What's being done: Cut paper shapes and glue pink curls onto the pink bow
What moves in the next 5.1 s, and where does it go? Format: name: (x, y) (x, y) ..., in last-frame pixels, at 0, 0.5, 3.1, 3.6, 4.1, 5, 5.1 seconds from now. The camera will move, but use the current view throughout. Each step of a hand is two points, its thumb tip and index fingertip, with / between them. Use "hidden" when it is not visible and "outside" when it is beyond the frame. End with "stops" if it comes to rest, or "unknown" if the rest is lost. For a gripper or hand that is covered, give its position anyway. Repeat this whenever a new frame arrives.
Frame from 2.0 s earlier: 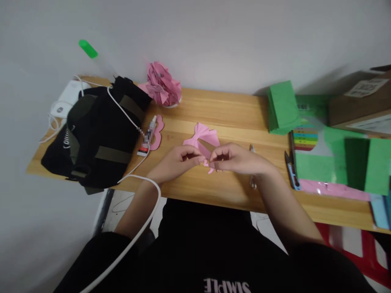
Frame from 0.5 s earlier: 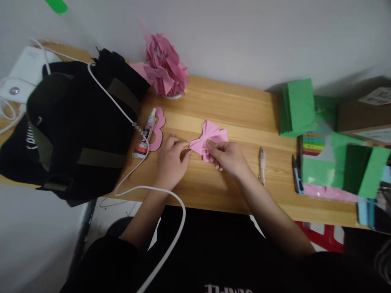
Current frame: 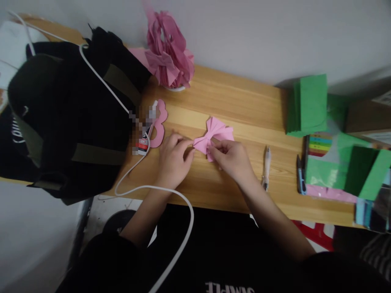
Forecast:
pink paper bow: (212, 138) (212, 137) (176, 117) (172, 118) (167, 115) (166, 112) (165, 110)
glue tube: (147, 130) (147, 130) (117, 125) (146, 158) (167, 164) (177, 160) (177, 159)
left hand: (190, 149)/(193, 145) (190, 149)/(194, 145) (115, 116)/(112, 110) (148, 165)/(151, 159) (162, 164)/(169, 158) (172, 159)/(177, 151) (173, 158)/(178, 151)
right hand: (208, 148)/(211, 156) (207, 148)/(211, 154) (188, 96)/(186, 100) (182, 100)/(183, 103) (180, 94)/(180, 98) (175, 97)/(178, 98) (175, 97)/(178, 97)

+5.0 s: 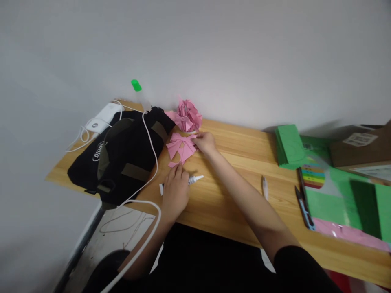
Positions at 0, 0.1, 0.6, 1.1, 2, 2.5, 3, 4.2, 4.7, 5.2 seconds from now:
glue tube: (186, 182) (187, 181) (182, 171) (176, 145) (179, 149) (180, 149) (177, 152) stops
green paper stack with drawn outline: (290, 146) (290, 146) (290, 146) (290, 146) (290, 146) (290, 146) (290, 146) (290, 146) (285, 150) (301, 148)
left hand: (183, 181)/(187, 176) (183, 180)/(188, 176) (180, 176)/(181, 172) (176, 149)/(174, 146) (178, 154)/(171, 149) (179, 161)/(176, 153) (196, 194)/(200, 187) (285, 141)/(278, 141) (289, 142)/(282, 144) (302, 141)/(296, 138)
right hand: (189, 137)/(191, 138) (189, 137)/(191, 137) (196, 142)/(197, 148) (199, 157)/(199, 160) (203, 157)/(201, 161) unknown

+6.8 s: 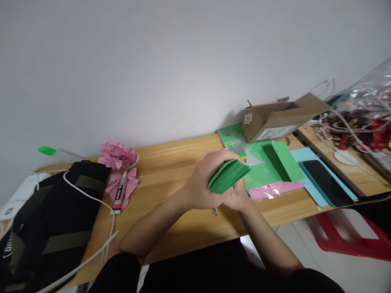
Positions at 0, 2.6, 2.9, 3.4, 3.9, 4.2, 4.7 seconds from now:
green paper stack with drawn outline: (228, 176) (148, 214) (164, 212) (166, 210) stops
left hand: (230, 180)/(245, 170) (183, 215)/(173, 198) (161, 175)/(165, 186) (145, 175)/(165, 185) (145, 176)/(167, 184) (148, 173)/(167, 183) (168, 174)/(170, 182)

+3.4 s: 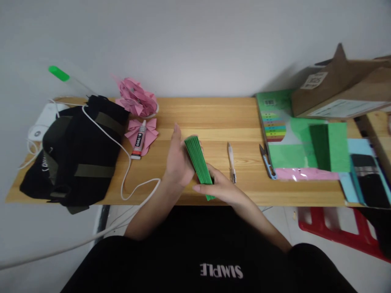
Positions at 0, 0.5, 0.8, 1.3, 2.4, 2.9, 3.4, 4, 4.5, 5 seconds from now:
green paper stack with drawn outline: (200, 165) (201, 164) (202, 164) (204, 163) (207, 164) (207, 164) (205, 165) (207, 158) (214, 162) (223, 153)
left hand: (172, 126)/(196, 141) (171, 127)/(197, 140) (175, 124)/(198, 139) (201, 128)/(201, 138) (216, 148)/(210, 134) (216, 149)/(207, 139) (214, 144)/(208, 136) (209, 135)/(218, 138) (220, 162)/(225, 149) (229, 150)/(231, 138)
right hand: (191, 189)/(194, 173) (192, 189)/(197, 176) (192, 189)/(197, 176) (194, 186)/(198, 176) (193, 181)/(195, 172) (192, 184)/(194, 168) (209, 168)/(201, 168) (208, 179)/(205, 182) (219, 184)/(215, 185) (311, 147)/(337, 139)

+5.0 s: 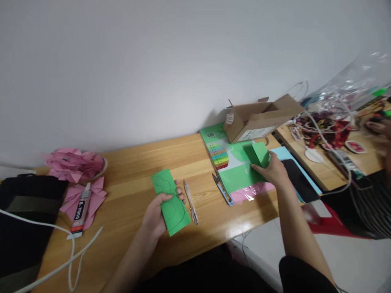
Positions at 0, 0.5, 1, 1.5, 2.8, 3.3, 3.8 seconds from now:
green paper stack with drawn outline: (170, 202) (179, 195) (145, 215) (143, 221) hidden (149, 243) (151, 248)
plain green paper stack: (258, 155) (260, 152) hidden hidden (178, 240) (174, 239) (175, 242)
left hand: (175, 198)/(177, 182) (183, 192)/(185, 176) (148, 210)/(157, 189) (153, 222)/(152, 214) unknown

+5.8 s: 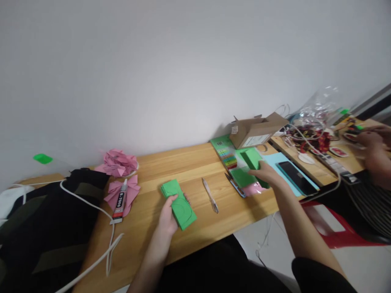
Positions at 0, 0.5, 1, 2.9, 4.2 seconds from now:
plain green paper stack: (253, 164) (222, 142) (221, 142) (224, 146) (219, 142)
right hand: (248, 166)/(252, 167) (223, 147)/(228, 145) (224, 149)/(229, 146) unknown

